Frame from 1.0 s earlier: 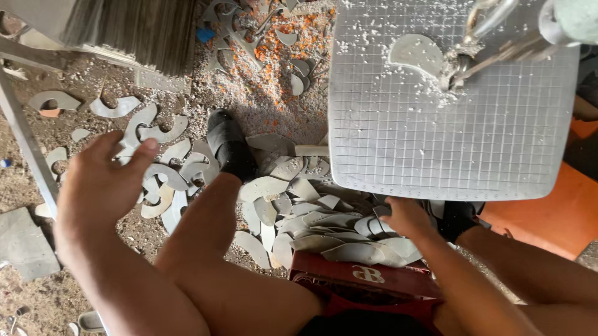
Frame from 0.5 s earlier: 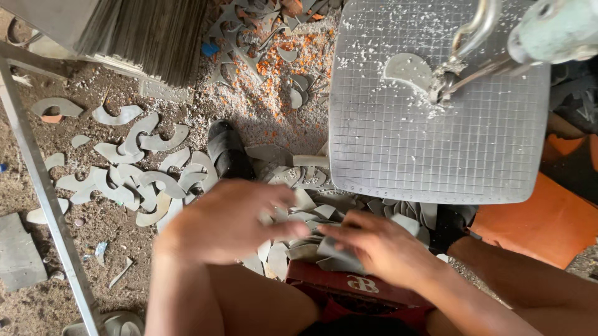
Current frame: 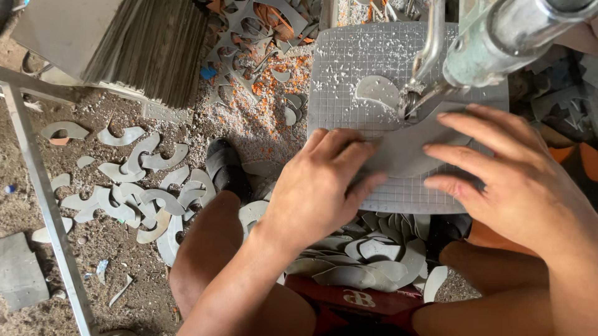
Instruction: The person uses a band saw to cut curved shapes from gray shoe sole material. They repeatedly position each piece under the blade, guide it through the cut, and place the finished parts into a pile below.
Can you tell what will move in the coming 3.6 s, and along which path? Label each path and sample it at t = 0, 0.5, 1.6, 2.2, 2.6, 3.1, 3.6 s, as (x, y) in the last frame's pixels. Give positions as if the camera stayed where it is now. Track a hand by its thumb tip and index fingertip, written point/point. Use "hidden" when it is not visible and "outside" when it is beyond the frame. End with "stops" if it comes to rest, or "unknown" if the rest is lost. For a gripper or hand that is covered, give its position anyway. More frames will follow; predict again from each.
large curved gray sole piece: (411, 147) (414, 137) (413, 133) (411, 130) stops
left hand: (378, 175)/(371, 148) (371, 172)/(372, 148) (370, 155)/(353, 135) (361, 135)/(332, 119) (359, 122)/(325, 102) (359, 108)/(321, 85) (374, 173)/(359, 127)
right hand: (431, 190)/(430, 151) (447, 158)/(441, 123) (445, 151)/(454, 117) (431, 155)/(448, 128) (425, 159)/(446, 133) (412, 161)/(443, 142) (439, 173)/(440, 140)

